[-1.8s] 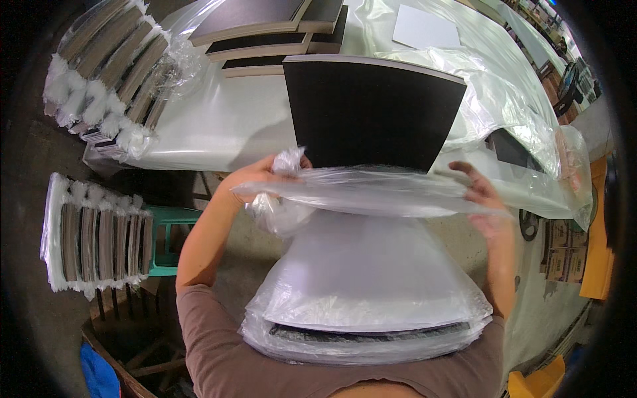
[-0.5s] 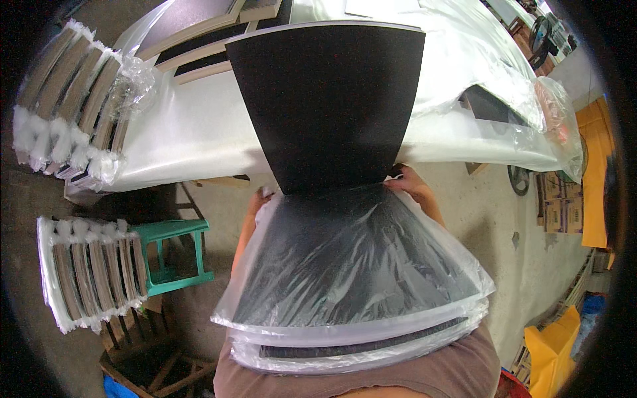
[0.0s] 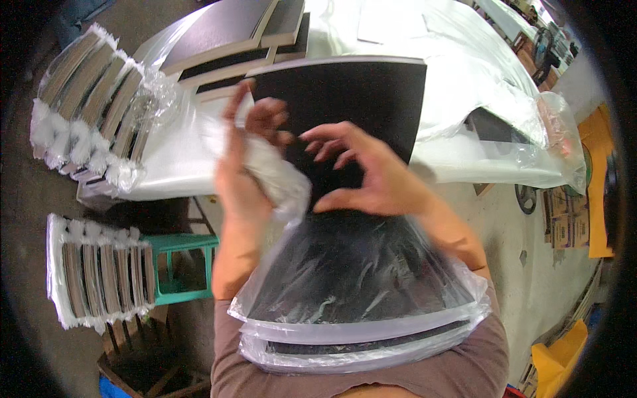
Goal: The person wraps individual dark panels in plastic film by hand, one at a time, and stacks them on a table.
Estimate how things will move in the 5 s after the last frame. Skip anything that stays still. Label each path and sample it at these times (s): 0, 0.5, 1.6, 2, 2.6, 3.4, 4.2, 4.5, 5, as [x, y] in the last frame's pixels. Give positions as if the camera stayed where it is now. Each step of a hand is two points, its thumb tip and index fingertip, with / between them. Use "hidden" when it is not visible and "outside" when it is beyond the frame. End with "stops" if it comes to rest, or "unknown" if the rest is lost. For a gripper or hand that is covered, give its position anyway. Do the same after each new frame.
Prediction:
bunch of clear plastic bags: [274, 179] [330, 161] [353, 183] [337, 171] [269, 198] [265, 178] [238, 213] [227, 248] [269, 215]
clear plastic bag: hidden hidden hidden hidden [359, 147] [370, 178] [309, 206] [299, 234] [342, 165]
left hand: [218, 130]/[233, 92] [332, 148]/[333, 138] [366, 156]/[361, 145] [349, 143]/[327, 140] [183, 169]/[183, 164] [372, 146]/[367, 148] [270, 240]/[280, 208] [265, 214]/[260, 192] [243, 175]/[233, 150]
right hand: [326, 201]/[318, 144] [364, 133]/[367, 116] [370, 135]/[366, 114] [359, 147]/[374, 86] [427, 116]/[433, 85] [386, 131]/[388, 142] [426, 153]/[411, 151] [398, 199]/[397, 160] [435, 167]/[418, 101]

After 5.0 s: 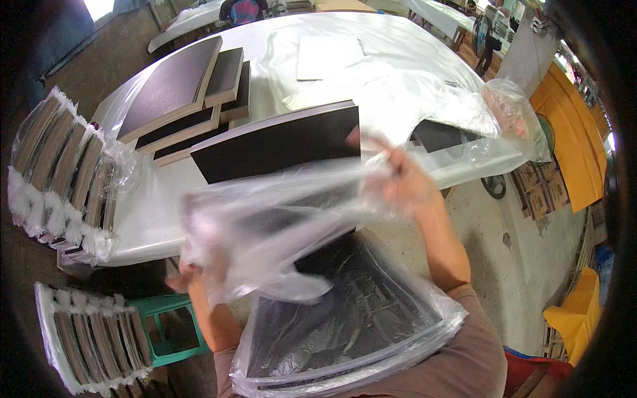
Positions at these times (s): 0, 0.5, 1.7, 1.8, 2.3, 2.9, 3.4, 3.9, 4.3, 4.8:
black and white panel: [289, 164] [289, 181] [317, 233] [313, 246] [323, 313] stops
bunch of clear plastic bags: [239, 269] [234, 239] hidden hidden [210, 269] [277, 222] [282, 232] [278, 220] [277, 233] [154, 247]
clear plastic bag: [289, 219] [288, 179] [320, 235] [318, 247] [325, 320] stops
left hand: [208, 236]/[195, 212] [196, 214]/[186, 184] [251, 264]/[253, 257] [253, 265]/[255, 258] [174, 228]/[186, 209] [271, 199]/[268, 186] [249, 211]/[255, 181] [288, 211]/[285, 189] [266, 203]/[272, 194] [146, 228]/[133, 220]
right hand: [379, 200]/[356, 139] [373, 148]/[365, 117] [365, 236]/[361, 227] [361, 235]/[360, 224] [327, 233]/[312, 205] [291, 187]/[290, 181] [285, 198]/[278, 179] [293, 188]/[296, 177] [303, 165]/[301, 151] [346, 164]/[350, 157]

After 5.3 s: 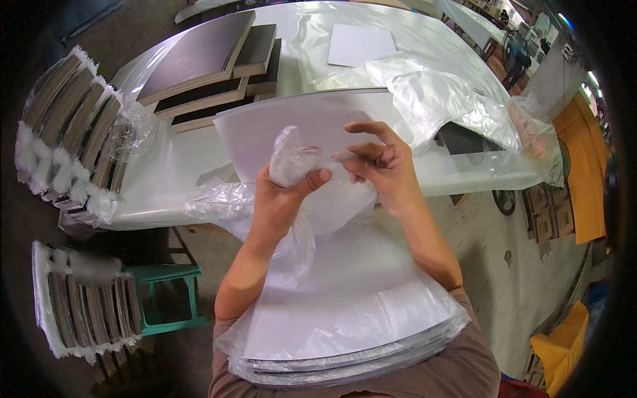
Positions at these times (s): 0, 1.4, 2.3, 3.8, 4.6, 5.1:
black and white panel: [314, 134] [314, 134] [314, 134] [333, 282] [336, 291] [336, 291]
bunch of clear plastic bags: [294, 189] [200, 231] [205, 218] [242, 236] [235, 265] [279, 194]
clear plastic bag: [338, 199] [288, 215] [292, 207] [331, 281] [339, 298] [339, 298]
left hand: [329, 176]/[318, 156] [228, 223]/[240, 197] [238, 206]/[234, 169] [265, 242]/[269, 235] [218, 223]/[236, 223] [269, 184]/[299, 159]
right hand: [346, 157]/[348, 141] [404, 144]/[390, 151] [400, 226]/[379, 183] [392, 218]/[383, 214] [392, 227]/[390, 216] [292, 180]/[297, 176]

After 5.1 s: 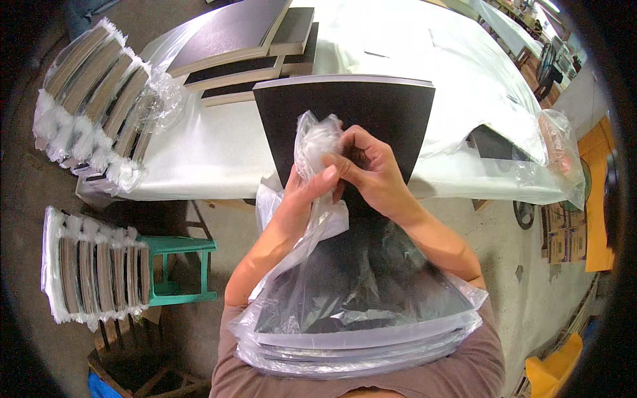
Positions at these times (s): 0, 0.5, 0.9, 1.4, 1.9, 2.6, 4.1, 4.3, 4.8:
black and white panel: [348, 124] [348, 124] [348, 124] [348, 124] [348, 124] [348, 124] [348, 124] [348, 124] [347, 150]
bunch of clear plastic bags: [314, 174] [313, 185] [201, 201] [270, 187] [304, 186] [311, 184] [279, 222] [229, 204] [274, 182]
clear plastic bag: hidden [353, 154] [351, 146] [377, 186] [380, 188] [372, 190] [369, 189] [315, 212] [345, 131]
left hand: [307, 162]/[336, 142] [324, 156]/[323, 151] [134, 178]/[146, 180] [398, 166]/[387, 153] [385, 161]/[377, 158] [356, 143]/[356, 142] [254, 211]/[270, 166] [240, 217]/[252, 166] [256, 125]/[251, 93]
right hand: [329, 162]/[333, 159] [363, 136]/[363, 129] [452, 129]/[453, 121] [394, 141]/[399, 142] [392, 138]/[396, 127] [390, 139]/[379, 129] [378, 270]/[354, 235] [408, 250]/[381, 190] [423, 122]/[437, 85]

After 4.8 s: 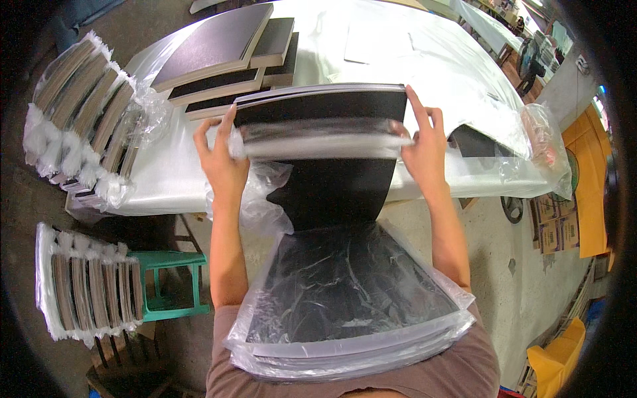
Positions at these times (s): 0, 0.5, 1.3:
black and white panel: [323, 159] [329, 208] [348, 287]
bunch of clear plastic bags: [257, 194] [229, 221] [251, 260]
clear plastic bag: [320, 141] [338, 203] [349, 293]
left hand: [238, 139]/[231, 108] [239, 198]/[243, 190] [252, 237]/[255, 237]
right hand: [399, 126]/[411, 89] [446, 192]/[441, 160] [392, 227]/[388, 216]

